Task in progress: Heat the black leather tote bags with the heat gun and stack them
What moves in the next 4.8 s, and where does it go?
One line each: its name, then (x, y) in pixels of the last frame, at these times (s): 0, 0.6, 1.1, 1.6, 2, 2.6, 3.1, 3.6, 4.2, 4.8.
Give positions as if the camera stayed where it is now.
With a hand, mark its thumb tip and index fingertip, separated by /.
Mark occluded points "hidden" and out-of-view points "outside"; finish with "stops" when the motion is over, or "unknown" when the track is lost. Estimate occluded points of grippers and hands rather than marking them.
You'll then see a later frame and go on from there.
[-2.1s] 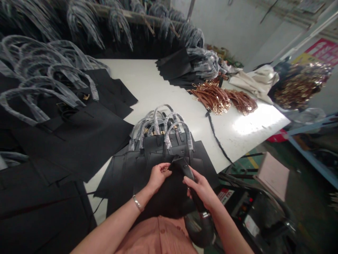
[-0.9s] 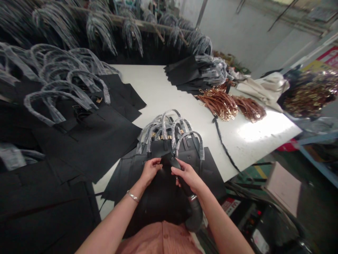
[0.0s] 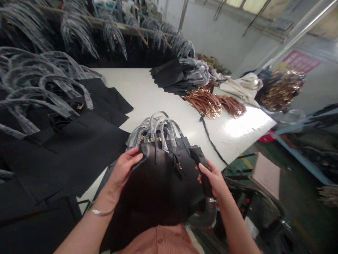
black heat gun with hose: (203, 169) (215, 179) (187, 182) (195, 171) (202, 174) (179, 173) (171, 171) (156, 173) (143, 169) (178, 171)
black leather tote bag: (161, 185) (173, 194) (163, 189) (163, 189) stops
left hand: (147, 156)/(148, 148) (179, 151)/(180, 145) (164, 184)/(168, 177) (164, 185)/(168, 177) (164, 187)/(168, 179) (165, 186)/(168, 179) (164, 187)/(167, 178) (163, 190)/(167, 187) (162, 191)/(167, 188) (150, 160)/(146, 157)
right hand: (200, 165)/(200, 157) (211, 174)/(213, 167) (183, 181)/(183, 173) (191, 163)/(193, 159) (194, 160)/(193, 162) (173, 172)/(172, 164) (165, 172)/(164, 164) (152, 179)/(152, 166) (140, 177)/(140, 161) (173, 175)/(179, 163)

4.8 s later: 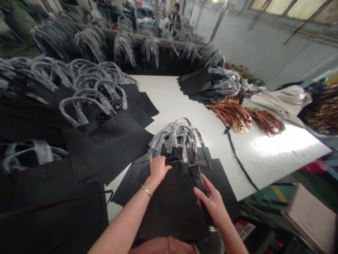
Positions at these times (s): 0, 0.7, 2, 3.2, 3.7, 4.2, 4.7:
black heat gun with hose: (199, 183) (197, 186) hidden (220, 188) (218, 188) (237, 195) (233, 191)
black leather tote bag: (177, 199) (97, 145) (104, 141) stops
left hand: (169, 165)/(165, 161) (105, 116)/(88, 113) (178, 195)/(183, 189) (191, 195)/(196, 185) (192, 197)/(196, 186) (193, 195)/(196, 188) (194, 195)/(197, 187)

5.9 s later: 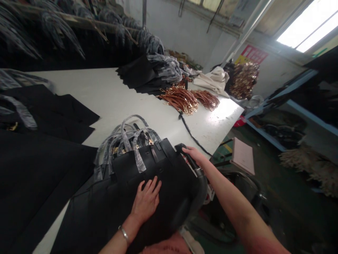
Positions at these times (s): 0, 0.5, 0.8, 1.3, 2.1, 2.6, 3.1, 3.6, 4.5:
black heat gun with hose: (187, 155) (213, 179) (205, 201) (190, 195) (162, 184) (165, 183) (158, 193) (160, 190) (165, 190)
black leather tote bag: (148, 201) (148, 201) (148, 201) (144, 197) (136, 224) (130, 237) (126, 239) (128, 237) (131, 224)
left hand: (157, 193)/(162, 182) (144, 192)/(149, 179) (144, 194)/(149, 181) (134, 152)/(141, 147) (144, 184)/(140, 189) (143, 187)/(145, 188) (140, 184)/(146, 183) (141, 184)/(145, 184) (150, 192)/(147, 182)
right hand: (184, 148)/(183, 150) (208, 174)/(207, 167) (201, 195)/(200, 186) unknown

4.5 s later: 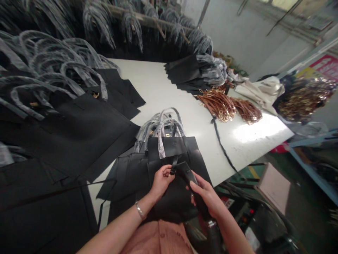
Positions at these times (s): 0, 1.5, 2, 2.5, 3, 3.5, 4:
black heat gun with hose: (192, 181) (305, 204) (203, 176) (191, 167) (189, 158) (181, 182) (179, 186)
black leather tote bag: (170, 192) (198, 191) (174, 185) (170, 190) stops
left hand: (176, 177)/(174, 168) (194, 145)/(193, 158) (127, 147)/(128, 145) (168, 168)/(170, 159) (168, 169)/(168, 159) (163, 169)/(159, 163) (164, 167)/(160, 164)
right hand: (189, 183)/(187, 172) (301, 193)/(304, 190) (202, 178)/(202, 169) (186, 159)/(185, 161) (186, 156)/(187, 149) (181, 186)/(178, 174) (178, 189)/(175, 178)

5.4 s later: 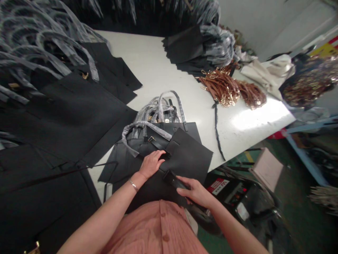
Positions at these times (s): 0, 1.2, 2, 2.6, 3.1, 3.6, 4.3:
black heat gun with hose: (177, 185) (215, 179) (218, 165) (219, 181) (211, 176) (202, 171) (207, 140)
black leather tote bag: (166, 175) (166, 175) (166, 175) (165, 166) (141, 157) (84, 127) (84, 127)
left hand: (164, 160)/(165, 154) (158, 154)/(162, 151) (159, 155)/(163, 151) (130, 141)/(121, 135) (64, 90)/(65, 79) (161, 132)/(163, 126) (168, 153)/(170, 146)
right hand: (178, 191)/(174, 178) (216, 171)/(213, 173) (218, 159)/(217, 159) (218, 185)/(221, 180) unknown

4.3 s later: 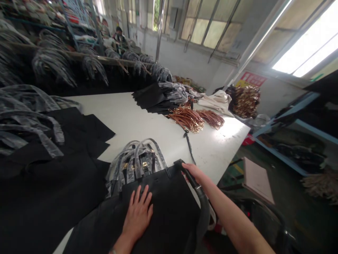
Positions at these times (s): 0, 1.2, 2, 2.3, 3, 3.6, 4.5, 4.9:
black heat gun with hose: (187, 174) (172, 189) (164, 189) (151, 192) (133, 195) (138, 184) (178, 199) (172, 200)
black leather tote bag: (151, 215) (151, 215) (151, 215) (151, 215) (151, 215) (151, 215) (151, 215) (146, 234)
left hand: (151, 205)/(152, 194) (151, 204)/(152, 195) (150, 208)/(153, 201) (150, 208)/(152, 202) (144, 208)/(149, 205) (149, 215)/(154, 208) (151, 167)/(155, 169) (150, 184)/(147, 185)
right hand: (182, 164)/(182, 169) (166, 182)/(165, 184) (159, 185)/(157, 182) (139, 188)/(140, 185) (126, 192)/(129, 191) (132, 184)/(135, 176) (177, 199)/(179, 191) (170, 199)/(170, 189)

